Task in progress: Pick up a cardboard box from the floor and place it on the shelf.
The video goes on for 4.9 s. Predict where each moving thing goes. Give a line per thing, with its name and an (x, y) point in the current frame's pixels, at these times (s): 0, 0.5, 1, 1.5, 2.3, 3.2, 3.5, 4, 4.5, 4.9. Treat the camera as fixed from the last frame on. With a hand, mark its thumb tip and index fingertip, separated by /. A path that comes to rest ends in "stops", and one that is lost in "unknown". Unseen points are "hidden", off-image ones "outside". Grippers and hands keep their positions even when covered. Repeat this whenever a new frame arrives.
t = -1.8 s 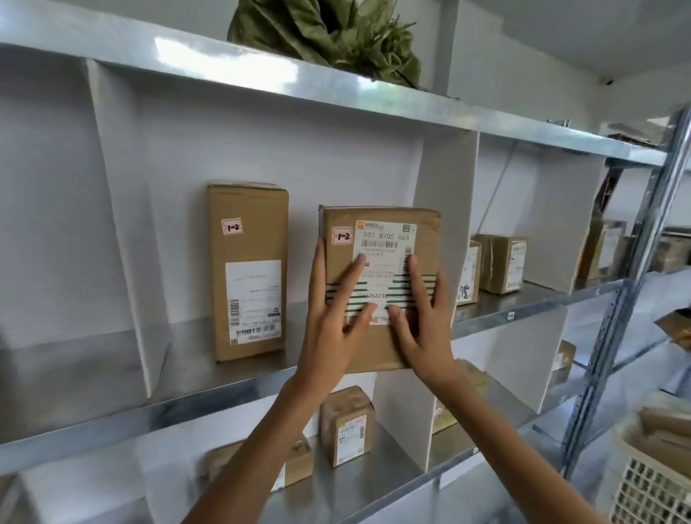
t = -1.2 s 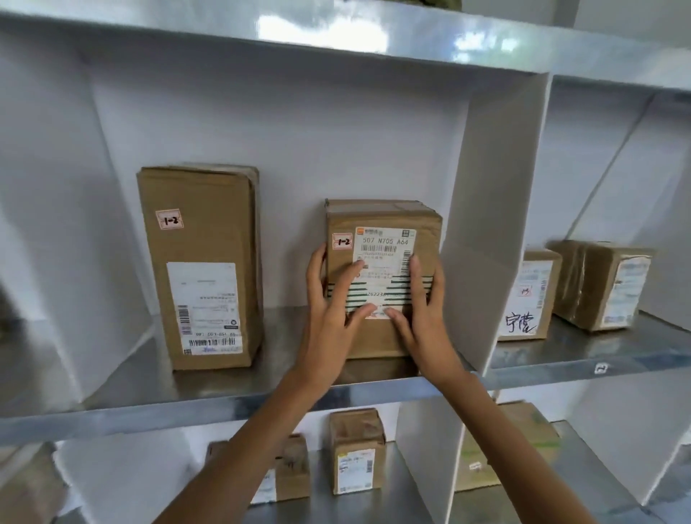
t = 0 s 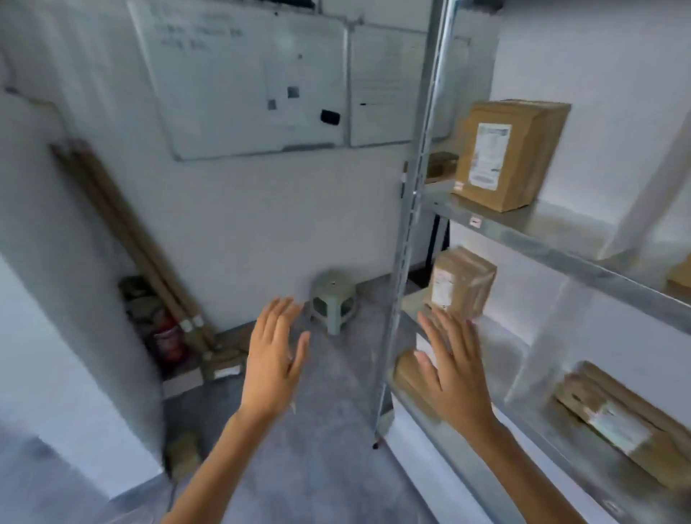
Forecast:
cardboard box with blue-marked white label: hidden (279, 358) (279, 358) (279, 358) (279, 358) (287, 249) (296, 182) (319, 137) stops
left hand: (305, 329)/(302, 307) (167, 342)/(164, 328) (204, 275)/(201, 271) (223, 259)/(224, 260) (259, 341)/(258, 339) (275, 247)/(272, 244) (283, 183)/(279, 177) (306, 131)/(294, 118) (325, 133)/(320, 110) (329, 137)/(335, 117)
right hand: (421, 341)/(424, 315) (299, 334)/(304, 321) (297, 280)/(302, 279) (278, 258)/(286, 265) (293, 338)/(294, 339) (297, 247)/(302, 246) (308, 189)/(314, 186) (329, 149)/(343, 145) (335, 138)/(354, 120) (338, 147)/(355, 128)

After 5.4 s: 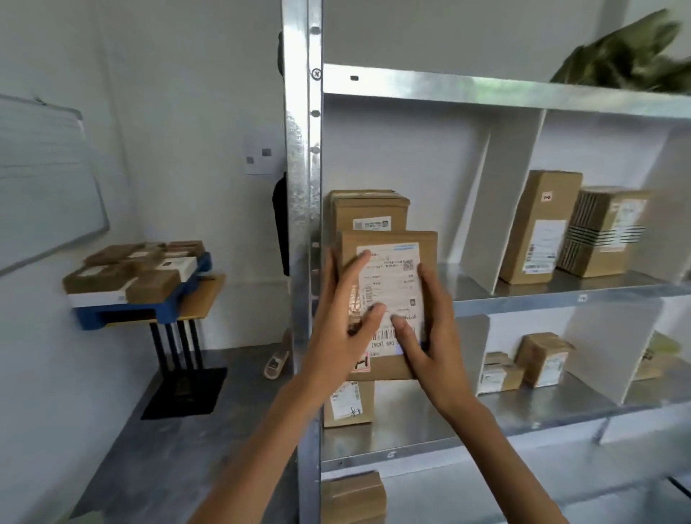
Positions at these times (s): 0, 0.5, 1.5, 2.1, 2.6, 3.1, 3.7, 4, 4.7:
cardboard box with blue-marked white label: (387, 305) (448, 264) (419, 254) (424, 250) stops
left hand: (382, 301)/(370, 252) (470, 254)/(458, 215) (443, 254)/(439, 221) (369, 352)/(356, 320) unknown
right hand: (396, 315)/(421, 267) (476, 264)/(502, 228) (447, 260)/(480, 227) (393, 357)/(387, 325) outside outside outside outside outside

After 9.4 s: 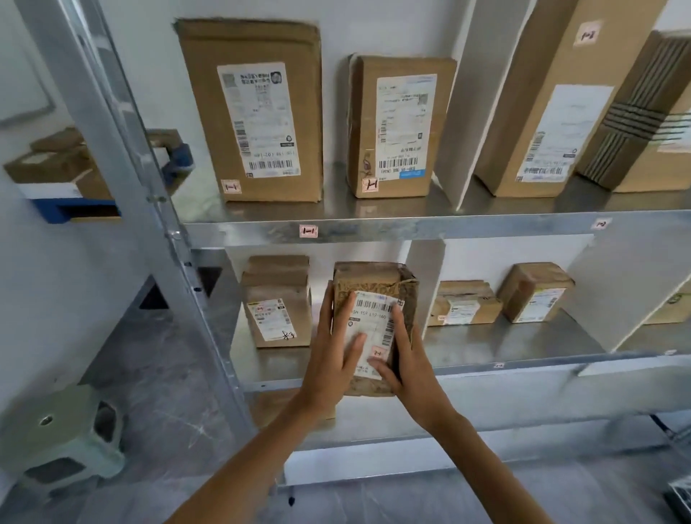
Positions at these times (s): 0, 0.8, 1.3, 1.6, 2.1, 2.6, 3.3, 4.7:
patterned cardboard box with black printing: (373, 327) (356, 301) stops
left hand: (362, 326)/(352, 287) (350, 306)/(340, 282) (352, 330)/(343, 295) (305, 402)/(294, 370) outside outside outside unknown
right hand: (370, 353)/(396, 300) (357, 315)/(370, 286) (371, 332)/(374, 303) (330, 397)/(329, 361) outside outside outside unknown

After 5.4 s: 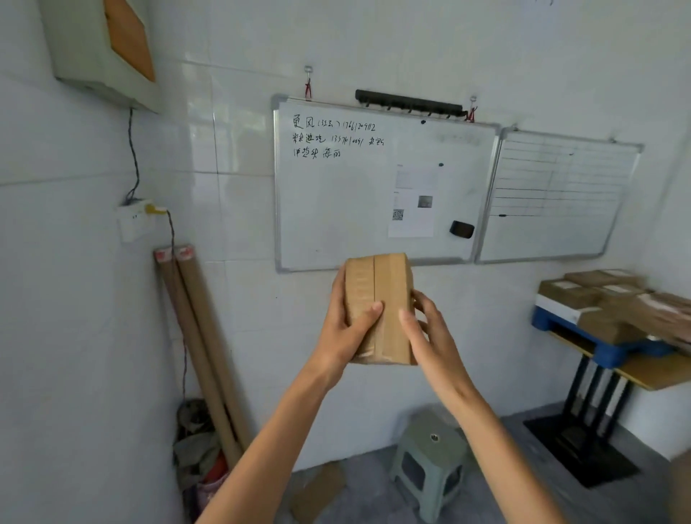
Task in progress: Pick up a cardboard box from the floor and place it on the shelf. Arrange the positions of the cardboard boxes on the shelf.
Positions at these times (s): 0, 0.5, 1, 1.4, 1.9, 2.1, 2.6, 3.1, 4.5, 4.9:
small cardboard box with handwritten label: (380, 309) (417, 374) outside hidden hidden hidden hidden hidden hidden hidden
left hand: (384, 303)/(352, 264) (393, 381)/(378, 311) outside unknown
right hand: (395, 304)/(398, 287) (462, 387)/(460, 356) outside unknown

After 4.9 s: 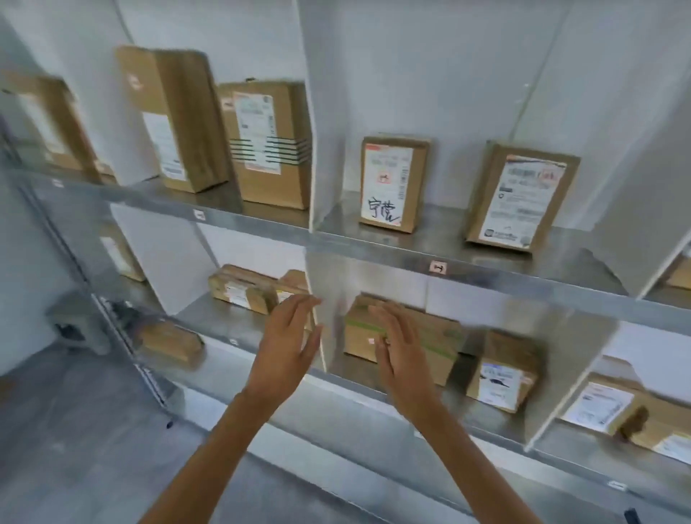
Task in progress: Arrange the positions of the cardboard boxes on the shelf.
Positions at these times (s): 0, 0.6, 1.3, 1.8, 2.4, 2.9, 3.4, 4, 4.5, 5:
large wide cardboard box with white label: (49, 121) (49, 121) (49, 121) (49, 121) (57, 122) (61, 123) stops
tall narrow cardboard box with white label: (173, 119) (173, 119) (173, 119) (173, 119) (173, 119) (173, 119) (173, 119) (173, 119) (169, 119) (157, 118)
left hand: (319, 320)/(319, 302) outside outside outside (28, 113)/(8, 88) (22, 117)/(2, 92) outside (119, 103)/(116, 82) (145, 114)/(137, 89) (140, 114)/(135, 89)
right hand: (378, 334)/(369, 311) (74, 267)/(59, 240) (7, 182)/(9, 163) (8, 141)/(16, 122) (40, 127)/(24, 88) (40, 129)/(25, 94) outside/(6, 75) (130, 113)/(151, 85) (158, 122)/(166, 90) (157, 125)/(167, 92)

